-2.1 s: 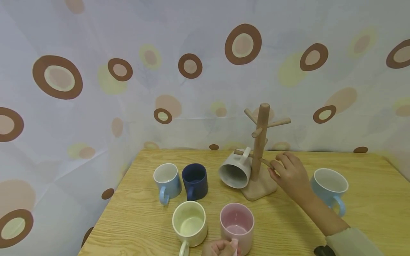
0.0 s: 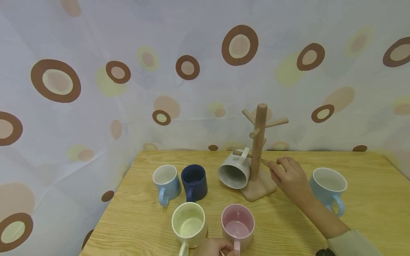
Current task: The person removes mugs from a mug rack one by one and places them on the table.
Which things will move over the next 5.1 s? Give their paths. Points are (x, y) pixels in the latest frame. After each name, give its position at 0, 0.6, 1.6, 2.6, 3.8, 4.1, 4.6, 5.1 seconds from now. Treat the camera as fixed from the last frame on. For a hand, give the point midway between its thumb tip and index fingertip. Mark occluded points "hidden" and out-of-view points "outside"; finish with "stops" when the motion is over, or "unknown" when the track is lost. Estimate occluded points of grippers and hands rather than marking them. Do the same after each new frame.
white ribbed mug: (234, 171) (234, 171) (234, 171) (234, 171) (239, 174) (240, 175) (242, 177) (244, 178)
left hand: (241, 248) (232, 219) (231, 169) (239, 152) (242, 153) (242, 154) (243, 155) (245, 156)
right hand: (272, 165) (272, 165) (272, 165) (272, 166) (275, 162) (277, 161) (278, 160) (281, 159)

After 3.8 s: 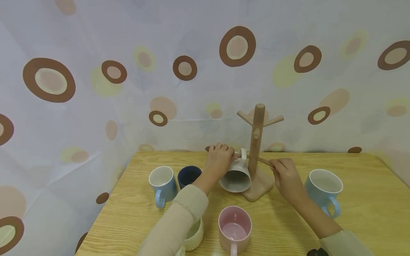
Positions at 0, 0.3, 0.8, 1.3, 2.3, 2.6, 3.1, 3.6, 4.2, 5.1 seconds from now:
white ribbed mug: (236, 176) (237, 177) (239, 178) (242, 180) (248, 186) (251, 189) (254, 189) (255, 189) (254, 190) (251, 187)
left hand: (239, 154) (239, 155) (240, 157) (242, 158) (250, 165) (252, 167) (254, 168) (257, 168) (253, 172) (245, 175)
right hand: (272, 163) (273, 163) (275, 162) (278, 160) (279, 156) (277, 154) (276, 151) (275, 149) (288, 145) (287, 133)

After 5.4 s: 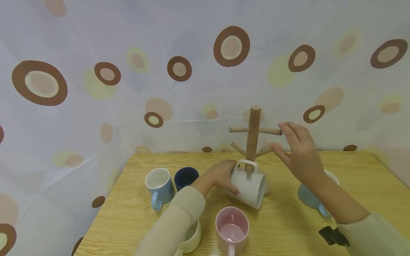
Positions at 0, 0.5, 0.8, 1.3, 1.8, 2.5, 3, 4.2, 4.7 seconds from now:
white ribbed mug: (248, 188) (248, 188) (247, 188) (248, 187) (247, 187) (246, 189) (241, 190) (230, 191) (222, 181)
wooden mug rack: (251, 152) (251, 153) (251, 153) (251, 152) (251, 153) (251, 153) (252, 153) (246, 164) (245, 156)
left hand: (243, 178) (241, 181) (241, 181) (242, 183) (241, 183) (239, 184) (236, 186) (224, 187) (218, 179)

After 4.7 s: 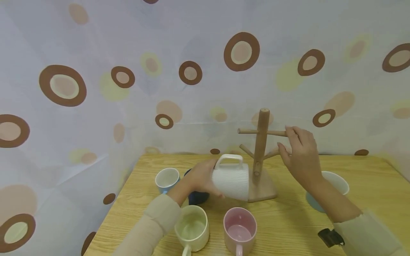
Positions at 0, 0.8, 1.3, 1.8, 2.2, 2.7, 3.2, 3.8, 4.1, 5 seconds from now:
white ribbed mug: (231, 181) (233, 172) (238, 174) (248, 177) (251, 177) (255, 179) (265, 187) (261, 195) (258, 198) (256, 198)
left hand: (227, 179) (229, 173) (233, 180) (244, 184) (249, 185) (254, 188) (243, 194) (248, 189) (258, 189) (254, 190)
right hand: (284, 135) (287, 171) (260, 184) (257, 180) (262, 173) (265, 175) (276, 173) (274, 178) (271, 181) (273, 182)

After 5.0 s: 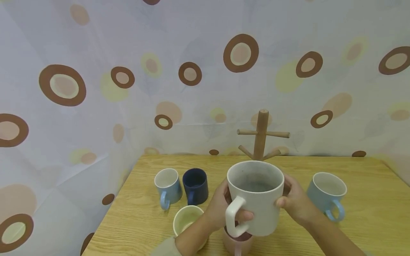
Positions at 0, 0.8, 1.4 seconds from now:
white ribbed mug: (255, 197) (246, 179) (247, 178)
left hand: (253, 190) (247, 183) (246, 181)
right hand: (272, 181) (282, 191) (259, 203)

